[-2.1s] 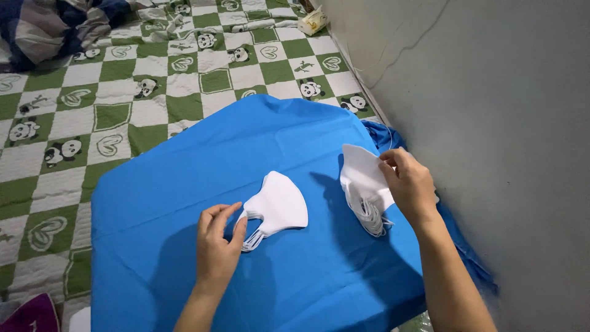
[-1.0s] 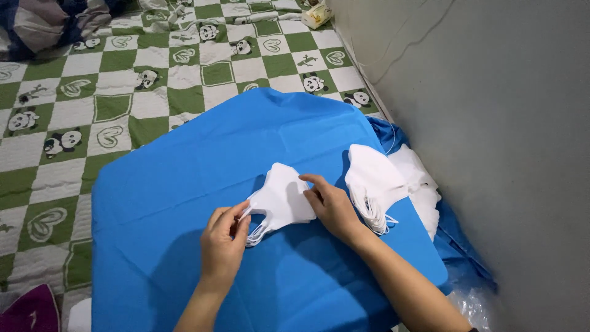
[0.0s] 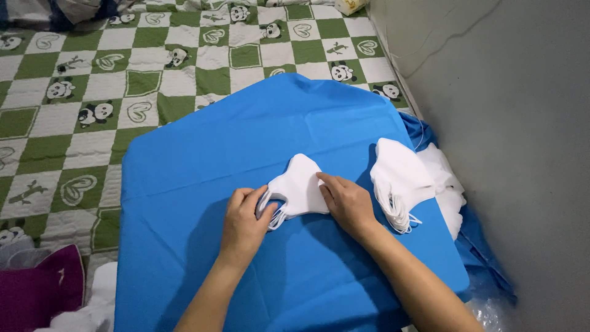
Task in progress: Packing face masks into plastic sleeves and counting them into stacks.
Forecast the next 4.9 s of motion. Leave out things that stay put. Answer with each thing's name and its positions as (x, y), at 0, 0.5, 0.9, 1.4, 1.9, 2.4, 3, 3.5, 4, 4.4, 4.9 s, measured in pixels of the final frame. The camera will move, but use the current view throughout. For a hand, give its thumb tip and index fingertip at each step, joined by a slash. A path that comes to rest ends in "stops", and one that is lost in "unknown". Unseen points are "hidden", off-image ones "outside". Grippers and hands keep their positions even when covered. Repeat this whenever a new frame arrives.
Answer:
white face mask: (399, 171) (399, 171) (396, 167) (398, 165) (306, 184) (301, 187) (301, 186) (302, 186) (302, 186) hidden hidden
white face mask: hidden hidden hidden hidden (401, 171) (401, 171) (401, 171) (396, 168) (394, 171) (296, 191) (295, 189)
right hand: (323, 186)/(318, 174) (337, 183)/(333, 168) (400, 171)/(416, 146) (409, 164)/(413, 160) (336, 183)/(331, 160) (326, 183)/(320, 164) (327, 185)/(320, 172) (403, 175)/(417, 149) (413, 169)/(412, 163) (339, 186)/(335, 162) (327, 183)/(321, 166)

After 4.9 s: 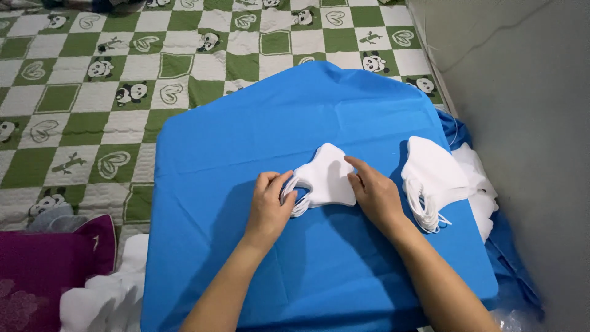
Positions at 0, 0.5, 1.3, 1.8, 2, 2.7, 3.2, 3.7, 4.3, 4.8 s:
white face mask: (327, 176) (330, 176) (378, 164) (378, 164) (378, 164) hidden hidden hidden hidden hidden
white face mask: (433, 171) (433, 171) (427, 166) (403, 176) (344, 195) (327, 177) stops
white face mask: hidden hidden hidden (466, 162) (466, 162) (466, 162) (466, 162) (466, 162) (449, 165) (441, 164)
left hand: (293, 192)/(291, 172) (292, 191)/(290, 173) (292, 186)/(286, 169) (316, 205)/(304, 165) (319, 213)/(307, 167) (290, 188)/(290, 170) (293, 194)/(291, 174) (294, 189)/(285, 169) stops
right hand: (353, 174)/(349, 157) (355, 176)/(349, 160) (434, 171)/(452, 151) (427, 177)/(422, 170) (375, 192)/(369, 178) (351, 173)/(348, 154) (349, 175)/(342, 164) (416, 163)/(426, 139) (431, 171)/(452, 151) (430, 173)/(452, 148)

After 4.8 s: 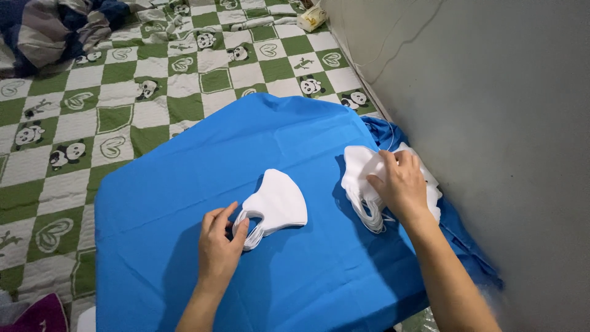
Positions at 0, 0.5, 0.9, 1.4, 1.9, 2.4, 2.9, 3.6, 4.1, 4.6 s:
white face mask: (365, 172) (339, 190) (271, 197) (275, 202) (276, 202) (279, 201) (279, 201) hidden hidden hidden
white face mask: hidden (355, 177) (355, 177) (355, 177) (355, 177) (355, 177) (361, 174) (274, 213) (274, 201) (275, 202)
left hand: (244, 222)/(235, 203) (260, 232)/(250, 201) (249, 224)/(239, 200) (246, 228)/(240, 207) (242, 227)/(241, 210) (247, 221)/(236, 205) (245, 222)/(233, 203) (261, 234)/(247, 203) (241, 221)/(236, 202) (238, 222)/(238, 206)
right hand: (371, 179)/(383, 153) (363, 188)/(356, 180) (307, 195)/(301, 171) (301, 199)/(293, 181) (300, 201)/(291, 189) (373, 176)/(378, 149) (374, 181)/(383, 156) (307, 206)/(300, 195) (300, 200)/(293, 179) (303, 199)/(297, 179)

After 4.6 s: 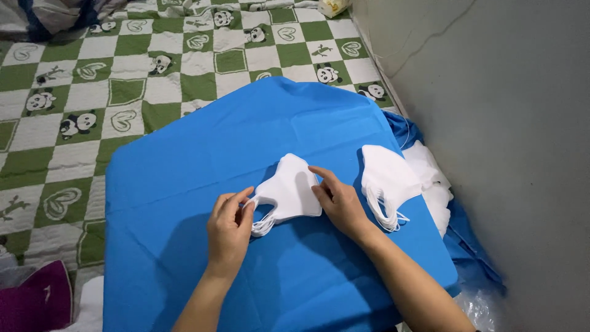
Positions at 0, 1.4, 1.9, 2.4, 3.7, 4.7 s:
white face mask: (389, 174) (389, 174) (385, 168) (384, 168) (290, 189) (291, 187)
right hand: (315, 188)/(311, 168) (390, 180)/(403, 157) (388, 182)/(402, 152) (393, 179)/(400, 161) (316, 193)/(311, 172) (360, 173)/(358, 156)

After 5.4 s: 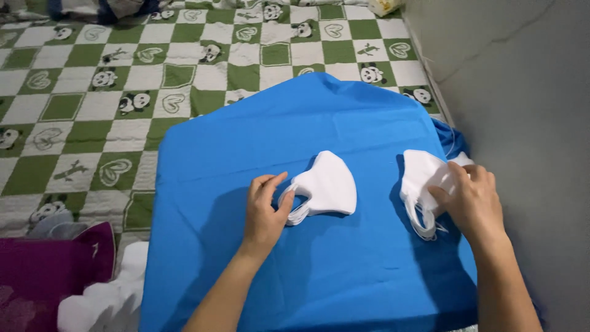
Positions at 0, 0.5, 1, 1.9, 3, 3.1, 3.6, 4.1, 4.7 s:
white face mask: (425, 177) (385, 192) (327, 182) (329, 176) (329, 176) (329, 176) hidden hidden hidden
white face mask: hidden (432, 177) (432, 177) (432, 177) (377, 202) (346, 197) (325, 194) (325, 184) (326, 185)
left hand: (290, 192)/(286, 173) (312, 218)/(298, 172) (289, 194)/(290, 175) (295, 197)/(288, 178) (315, 215)/(298, 174) (306, 206)/(296, 176) (304, 206)/(286, 170) (291, 199)/(291, 181) (289, 199)/(287, 183)
right hand: (432, 190)/(449, 165) (422, 197)/(419, 185) (356, 187)/(353, 165) (380, 179)/(377, 165) (411, 196)/(407, 185) (382, 196)/(380, 180) (357, 193)/(354, 172) (353, 183)/(347, 166) (355, 188)/(346, 175)

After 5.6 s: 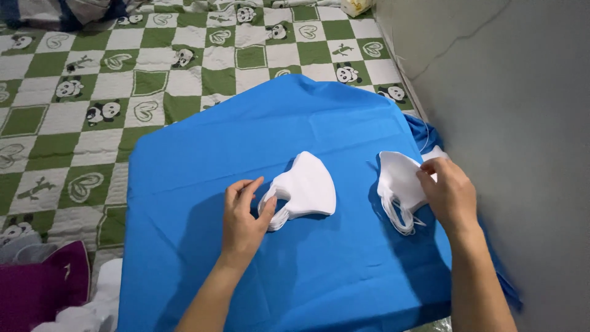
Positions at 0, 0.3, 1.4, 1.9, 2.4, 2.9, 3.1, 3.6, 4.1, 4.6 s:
white face mask: (402, 179) (371, 187) (298, 187) (305, 181) (305, 181) (305, 181) hidden hidden hidden hidden
white face mask: hidden (391, 176) (391, 176) (391, 176) (406, 176) (332, 195) (303, 182) (299, 185) (303, 185) (306, 184)
left hand: (275, 199)/(261, 179) (288, 213)/(272, 176) (268, 203)/(267, 186) (272, 197)/(265, 182) (274, 199)/(262, 181) (300, 234)/(270, 173) (278, 206)/(261, 173) (270, 203)/(266, 180) (267, 203)/(267, 186) (273, 198)/(260, 177)
right hand: (419, 174)/(424, 165) (406, 186)/(406, 177) (330, 186)/(321, 174) (408, 177)/(417, 154) (416, 177)/(425, 164) (373, 196)/(371, 181) (344, 183)/(340, 159) (332, 183)/(327, 167) (330, 187)/(322, 175) (406, 182)/(415, 155)

